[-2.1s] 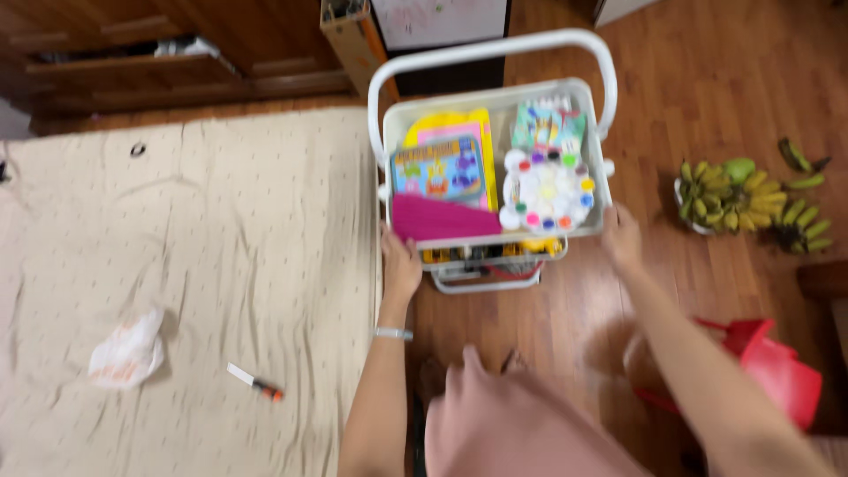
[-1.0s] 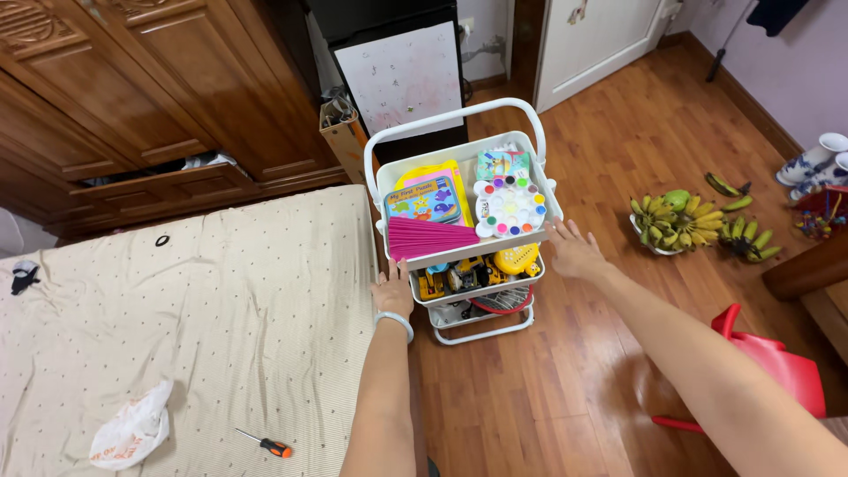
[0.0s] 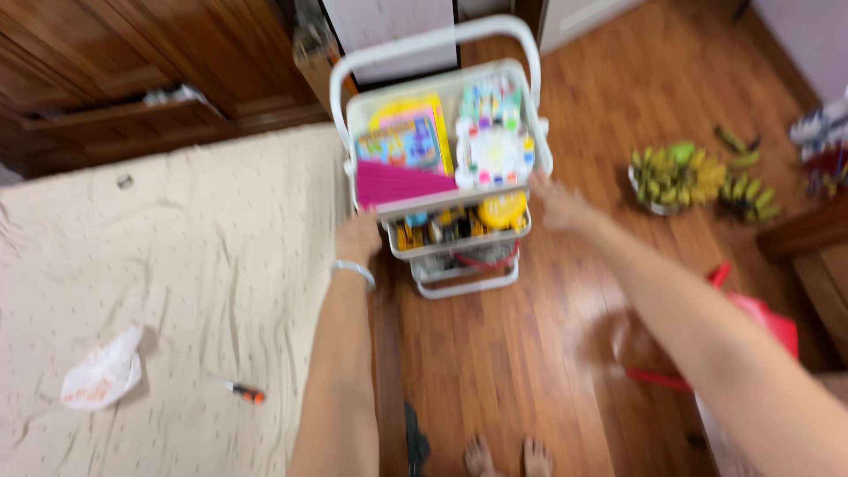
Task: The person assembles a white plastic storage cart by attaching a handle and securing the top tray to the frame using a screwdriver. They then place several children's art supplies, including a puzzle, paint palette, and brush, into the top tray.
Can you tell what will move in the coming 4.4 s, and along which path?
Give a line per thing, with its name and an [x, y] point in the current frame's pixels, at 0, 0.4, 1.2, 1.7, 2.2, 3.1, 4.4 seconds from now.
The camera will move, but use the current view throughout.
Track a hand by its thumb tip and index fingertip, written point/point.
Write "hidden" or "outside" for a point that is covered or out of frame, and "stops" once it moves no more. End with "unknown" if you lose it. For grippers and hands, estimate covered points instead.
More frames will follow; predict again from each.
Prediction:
left hand: [369, 223]/[371, 210] [366, 229]/[371, 205] [369, 232]/[373, 207] [369, 245]/[372, 205] [373, 254]/[379, 208] [380, 256]/[383, 214] [385, 259]/[387, 218]
right hand: [554, 217]/[532, 174] [561, 206]/[529, 169] [551, 211]/[536, 172] [547, 207]/[535, 171] [539, 204]/[524, 163] [518, 219]/[486, 183] [546, 220]/[520, 176]

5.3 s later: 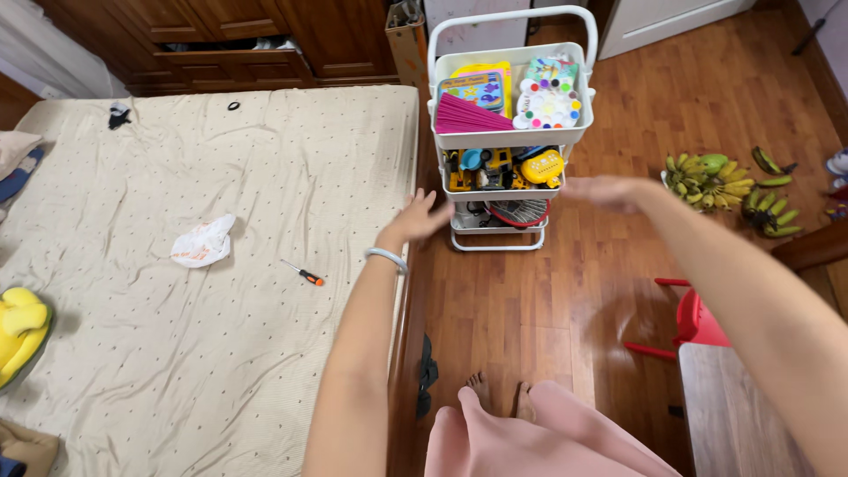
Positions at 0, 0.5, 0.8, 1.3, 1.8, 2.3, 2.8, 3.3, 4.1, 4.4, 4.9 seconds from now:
left hand: [452, 207]/[435, 188] [373, 233]/[409, 200] [388, 259]/[421, 232] [394, 216]/[405, 213] [464, 220]/[440, 191] [452, 157]/[479, 204] [419, 170]/[436, 218] [427, 181]/[440, 230] [436, 175]/[445, 225] [476, 167]/[478, 220] [484, 175]/[483, 226]
right hand: [559, 186]/[570, 176] [690, 218]/[650, 187] [678, 241]/[635, 215] [668, 184]/[649, 182] [553, 213]/[578, 176] [590, 170]/[573, 182] [657, 145]/[632, 197] [646, 163]/[627, 212] [655, 165]/[634, 217] [710, 192]/[678, 243] [734, 221]/[696, 271]

